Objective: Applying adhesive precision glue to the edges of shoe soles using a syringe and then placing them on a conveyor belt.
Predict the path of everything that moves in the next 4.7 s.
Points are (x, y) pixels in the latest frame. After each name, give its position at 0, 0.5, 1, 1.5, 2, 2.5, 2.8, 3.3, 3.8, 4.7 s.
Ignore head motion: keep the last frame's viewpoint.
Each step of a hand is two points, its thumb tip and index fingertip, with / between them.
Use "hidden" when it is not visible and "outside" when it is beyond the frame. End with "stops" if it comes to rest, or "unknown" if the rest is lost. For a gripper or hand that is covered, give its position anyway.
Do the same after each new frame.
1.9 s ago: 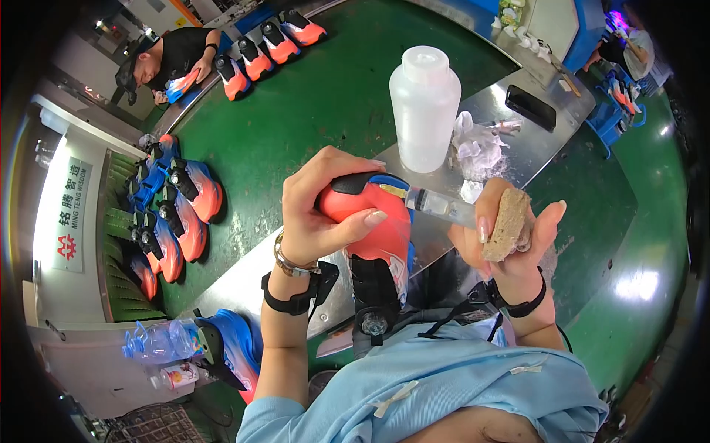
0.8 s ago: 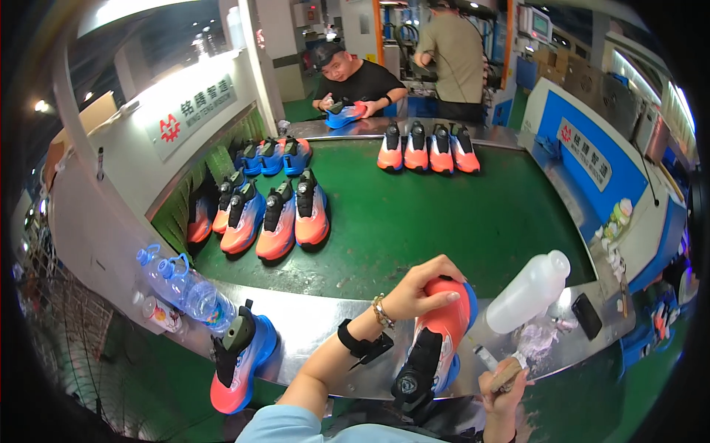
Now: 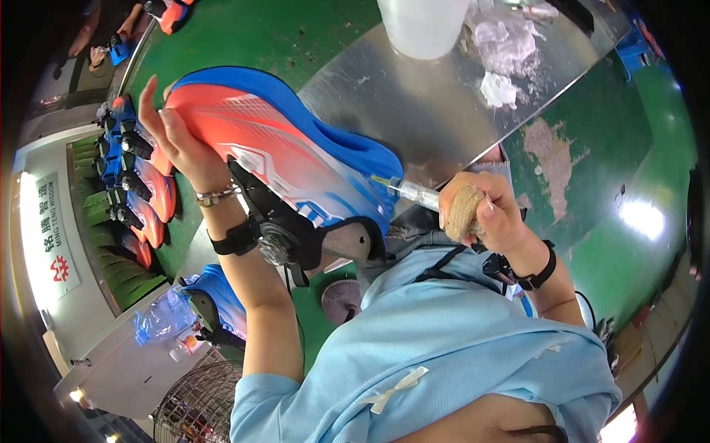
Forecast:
coral and blue sneaker: (283, 161) (289, 159) (292, 160) (312, 184) (343, 192) (352, 185) (374, 168) (387, 144) (382, 115) (377, 115)
glue syringe with padded grip: (430, 199) (434, 185) (406, 158) (397, 159) (413, 181) (469, 234) (529, 230) (542, 208) (537, 194) (495, 223)
small yellow needle tip: (379, 181) (396, 162) (381, 135) (372, 139) (379, 166) (425, 215) (485, 195) (509, 163) (511, 143) (494, 164)
left hand: (164, 103)/(154, 80) (183, 120)/(181, 106) (213, 205)/(214, 200) (268, 256)/(279, 245) (355, 276)/(360, 244) (382, 255)/(403, 216) (432, 217)/(446, 173) (452, 170)/(463, 132) (460, 127)/(463, 104) (442, 119)/(458, 111)
right hand: (476, 205)/(443, 215) (468, 193)/(440, 200) (423, 164)/(406, 177) (422, 156)/(400, 175) (455, 157)/(421, 191) (520, 221)/(484, 251) (611, 232)/(545, 247) (619, 249)/(551, 228) (604, 261)/(541, 208) (468, 297)/(489, 249)

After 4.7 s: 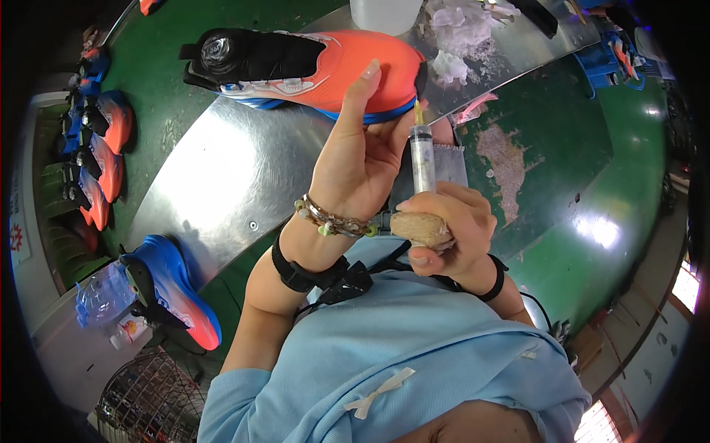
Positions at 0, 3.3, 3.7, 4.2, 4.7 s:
coral and blue sneaker: (311, 72) hidden (190, 104) (129, 108) (119, 118)
glue syringe with padded grip: (423, 172) (524, 58) (549, 78) (537, 99) (381, 124)
small yellow needle tip: (419, 112) hidden hidden hidden (331, 72)
right hand: (396, 251)/(417, 200) (567, 70)/(533, 55) (590, 106)/(561, 87) (563, 129)/(528, 108) (444, 148)/(390, 152)

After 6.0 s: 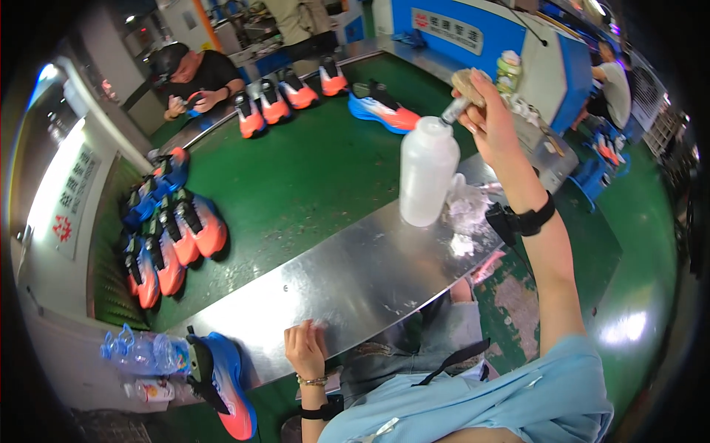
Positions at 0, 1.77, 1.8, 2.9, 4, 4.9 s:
glue syringe with padded grip: (458, 106) (425, 82) (426, 83) (426, 92) (408, 329) (491, 314)
white plastic glue bottle: (427, 173) (423, 175) (422, 175) (421, 177) (369, 388) (442, 387)
left hand: (311, 327)/(310, 323) (316, 305)/(312, 299) (314, 300)/(310, 295) (313, 280)/(298, 273) (415, 327)/(457, 292) (488, 324)/(488, 297)
right hand: (481, 74)/(459, 86) (413, 118)/(421, 92) (411, 119)/(418, 95) (412, 127)/(420, 112) (374, 349)/(345, 261) (493, 330)/(474, 333)

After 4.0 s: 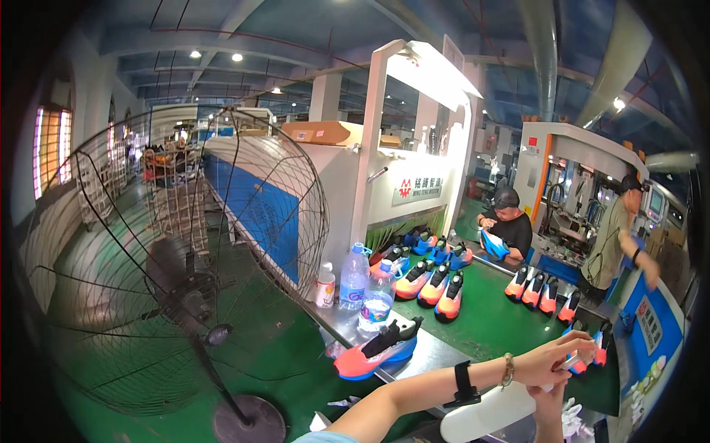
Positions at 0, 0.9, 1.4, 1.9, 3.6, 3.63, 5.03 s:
glue syringe with padded grip: (570, 362) outside outside outside outside outside outside
white plastic glue bottle: (494, 412) outside outside outside outside outside outside
left hand: (564, 373)/(594, 343) outside outside outside outside outside outside
right hand: (531, 387)/(552, 354) outside outside outside outside outside outside

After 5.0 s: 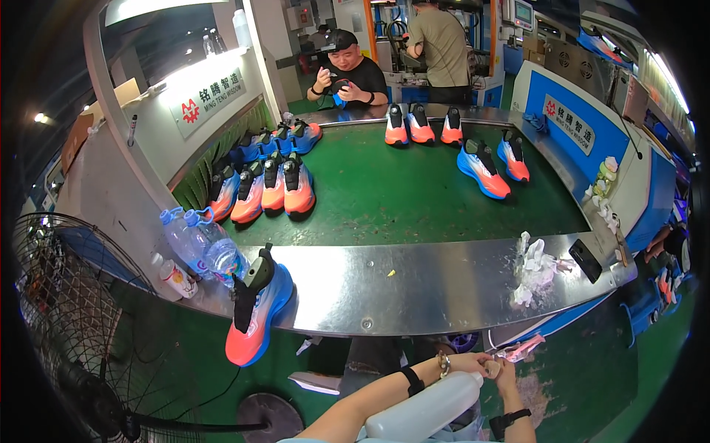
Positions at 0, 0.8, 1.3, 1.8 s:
glue syringe with padded grip: (490, 369) (486, 369) (492, 368) (470, 363)
white plastic glue bottle: (426, 411) (414, 414) (419, 410) (403, 417)
left hand: (484, 376)/(494, 361) (488, 371)/(498, 365) (489, 367)/(501, 359) (470, 363)/(477, 354)
right hand: (498, 358)/(493, 363) (504, 352)/(499, 358) (508, 352)/(503, 357) (481, 353)/(481, 348)

